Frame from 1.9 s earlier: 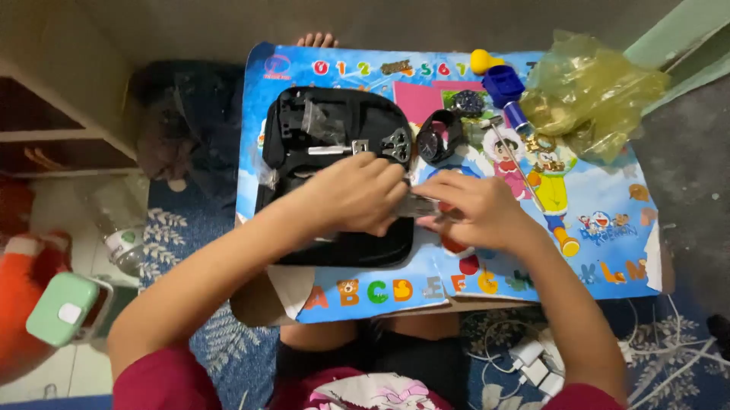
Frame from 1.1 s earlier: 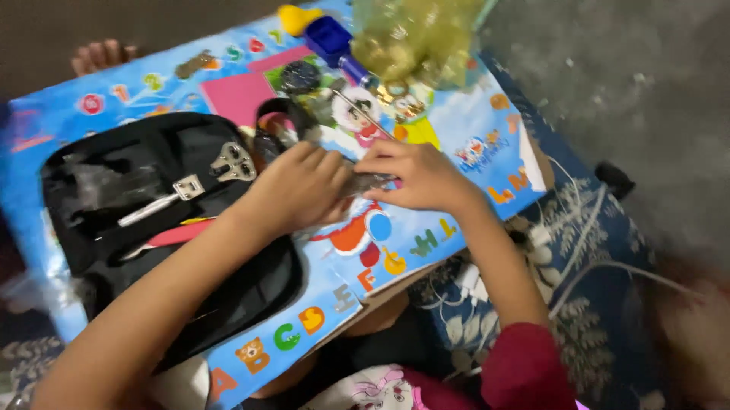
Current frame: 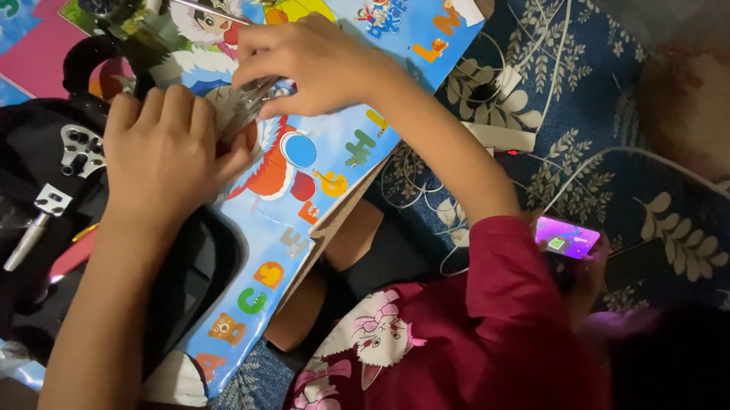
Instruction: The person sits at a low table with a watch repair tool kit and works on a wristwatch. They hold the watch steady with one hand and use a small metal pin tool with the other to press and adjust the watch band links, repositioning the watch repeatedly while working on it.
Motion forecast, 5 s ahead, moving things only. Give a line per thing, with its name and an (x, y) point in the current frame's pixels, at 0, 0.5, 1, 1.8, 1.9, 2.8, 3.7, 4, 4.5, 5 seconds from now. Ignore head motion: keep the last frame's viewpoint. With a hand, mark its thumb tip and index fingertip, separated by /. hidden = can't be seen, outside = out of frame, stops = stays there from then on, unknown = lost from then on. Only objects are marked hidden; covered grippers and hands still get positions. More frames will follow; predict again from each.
left hand: (237, 115)/(200, 116) (237, 115)/(199, 120) (240, 116)/(194, 120) (239, 118)/(194, 129) (237, 115)/(195, 128) (242, 113)/(191, 129) (240, 114)/(193, 131) (238, 118)/(193, 134) (239, 121)/(195, 134) (238, 123)/(190, 143)
right hand: (271, 116)/(246, 89) (267, 107)/(236, 88) (270, 108)/(241, 85) (268, 111)/(241, 90) (271, 111)/(242, 91) (280, 90)/(247, 79) (280, 99)/(248, 82) (280, 100)/(248, 83) (278, 106)/(249, 84) (274, 106)/(245, 87)

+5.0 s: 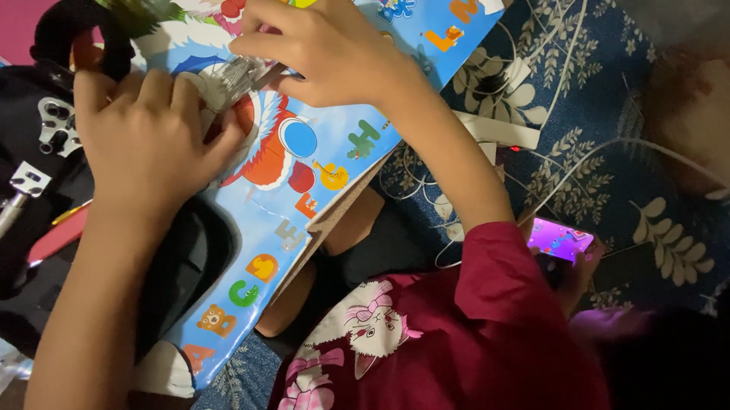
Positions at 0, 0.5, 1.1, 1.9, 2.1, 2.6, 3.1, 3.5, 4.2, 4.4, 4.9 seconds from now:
clear bag of metal pins: (233, 81) (194, 96) (225, 130) stops
metal tweezers: hidden hidden (227, 24) (190, 2) (134, 71) (106, 101) (162, 93) (164, 99) (189, 68) (189, 68) (197, 69)
left hand: (237, 92)/(183, 109) (188, 115)/(152, 115) (211, 155)/(158, 137) (159, 178)/(137, 144) (172, 175)/(146, 149) (179, 170)/(134, 150) (183, 173)/(140, 146) (189, 179)/(142, 150) (191, 174)/(141, 152) stops
right hand: (277, 76)/(247, 51) (237, 28)/outside (218, 57)/(185, 23) (173, 1)/(151, 15) (77, 40)/(110, 91) (104, 103)/(67, 79) (132, 123)/(189, 118) (137, 123)/(197, 126) (152, 90)/(226, 105) (154, 90)/(226, 103) (155, 79)/(218, 92)

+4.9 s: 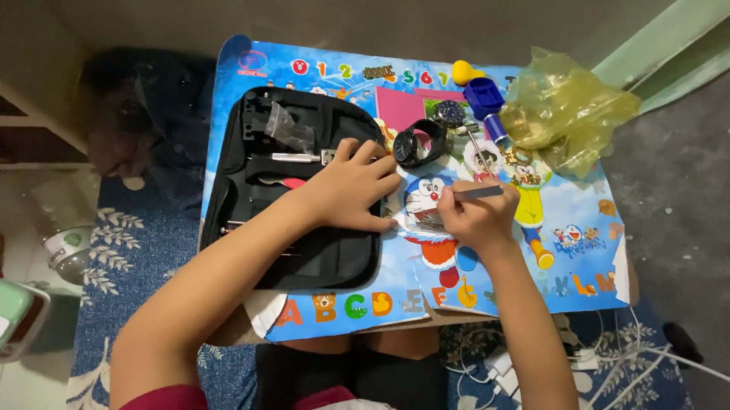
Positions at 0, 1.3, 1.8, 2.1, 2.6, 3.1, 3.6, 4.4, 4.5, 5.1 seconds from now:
black zip tool case: (294, 188) (294, 188) (294, 188) (294, 188) (294, 188) (294, 188) (294, 188) (294, 140) stops
metal tweezers: (465, 196) hidden hidden hidden (490, 188) (487, 201) (513, 206) (511, 188) (511, 190) (495, 207)
small crumpled clear plastic bag: (234, 246) (234, 246) (234, 246) (228, 236) (177, 198) (287, 208) (270, 158) stops
left hand: (395, 224)/(381, 194) (229, 253)/(218, 231) (258, 243)/(234, 231) (247, 236)/(236, 233) (189, 200)/(181, 205) (295, 236)/(294, 179) (404, 308)/(419, 247) (408, 207)/(409, 169) (424, 221)/(431, 187) (443, 372)/(462, 381)

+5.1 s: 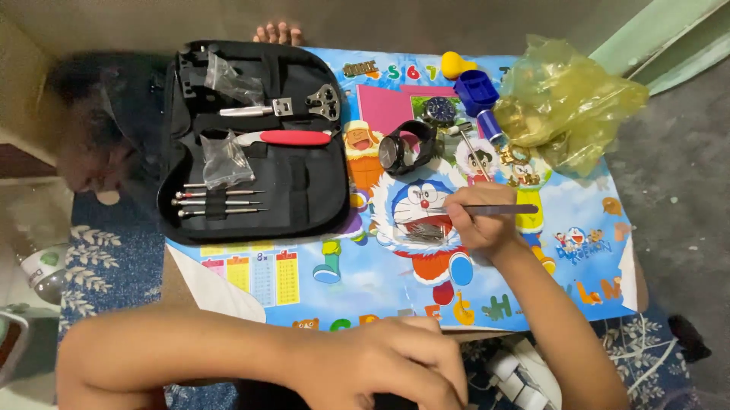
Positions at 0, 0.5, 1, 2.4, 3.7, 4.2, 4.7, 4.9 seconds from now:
metal tweezers: (486, 210) (478, 207) (476, 204) (501, 200) (472, 201) (486, 197) (483, 203) (481, 203)
left hand: outside (430, 394)/(443, 397) (419, 404)/(443, 405) (419, 335)/(443, 339) (385, 198)/(384, 181) (383, 199)/(386, 183) (410, 218)/(417, 207) (407, 218)/(412, 215)
right hand: (451, 206)/(447, 210) (448, 202)/(441, 207) (444, 201)/(439, 206) (465, 197)/(461, 197) (444, 199)/(436, 197) (460, 193)/(442, 202) (468, 201)/(440, 213) (467, 203)/(439, 213)

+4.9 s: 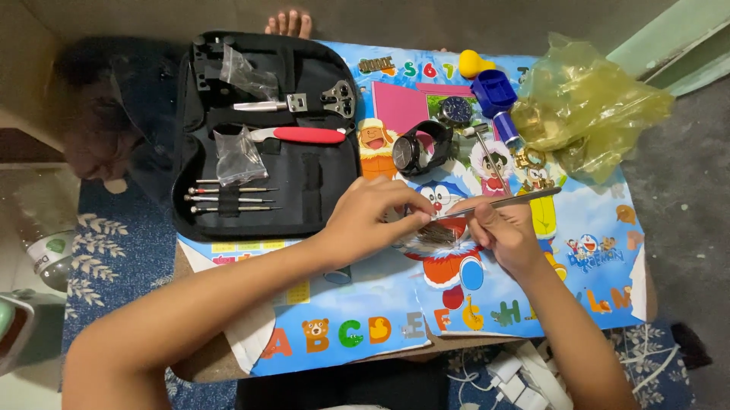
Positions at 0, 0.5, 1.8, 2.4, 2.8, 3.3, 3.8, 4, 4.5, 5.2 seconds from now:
metal tweezers: (498, 204) (493, 207) (497, 201) (496, 211) (497, 226) (497, 227) (483, 232) (491, 242) (529, 217) (499, 221)
left hand: (426, 216)/(430, 213) (419, 217)/(420, 218) (417, 215)/(420, 218) (415, 211)/(417, 214) (413, 208)/(417, 209) (414, 212)/(419, 212) (420, 221)/(423, 215) (419, 217)/(422, 210) (412, 208)/(418, 175) (403, 202)/(406, 173)
right hand: (484, 203)/(454, 212) (479, 206)/(450, 213) (480, 203)/(453, 209) (471, 208)/(446, 208) (467, 218)/(445, 205) (470, 216)/(444, 203) (466, 225)/(440, 211) (460, 228)/(434, 211) (481, 206)/(466, 210) (462, 222)/(452, 225)

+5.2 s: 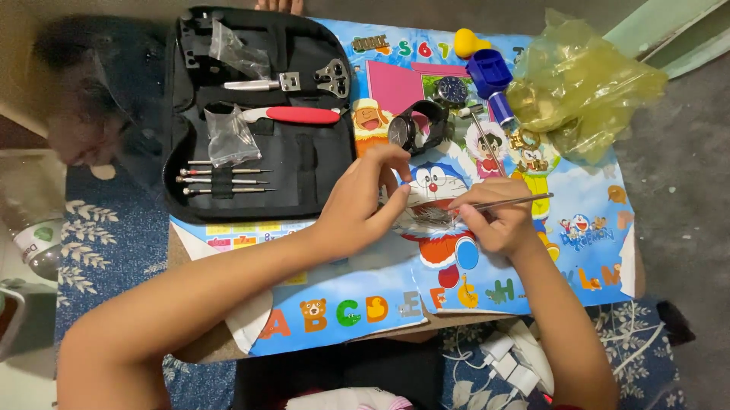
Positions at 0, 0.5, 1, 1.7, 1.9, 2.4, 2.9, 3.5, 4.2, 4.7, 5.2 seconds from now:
metal tweezers: (497, 204) (490, 206) (500, 206) (479, 231) (489, 231) (495, 230) (493, 229) (495, 232) (503, 229) (499, 229) (496, 229)
left hand: (403, 186)/(407, 157) (403, 188)/(411, 162) (403, 190)/(410, 165) (403, 195)/(412, 174) (404, 194)/(413, 176) (405, 198)/(416, 180) (405, 197)/(414, 179) (408, 196)/(417, 181) stops
right hand: (461, 205)/(451, 209) (453, 203)/(451, 214) (458, 202)/(451, 205) (445, 220)/(448, 218) (448, 221)/(452, 216) (458, 218)/(466, 226) (450, 216)/(465, 230) (449, 217)/(465, 228) (464, 218)/(470, 231) (453, 216)/(468, 229) (453, 212)/(460, 223)

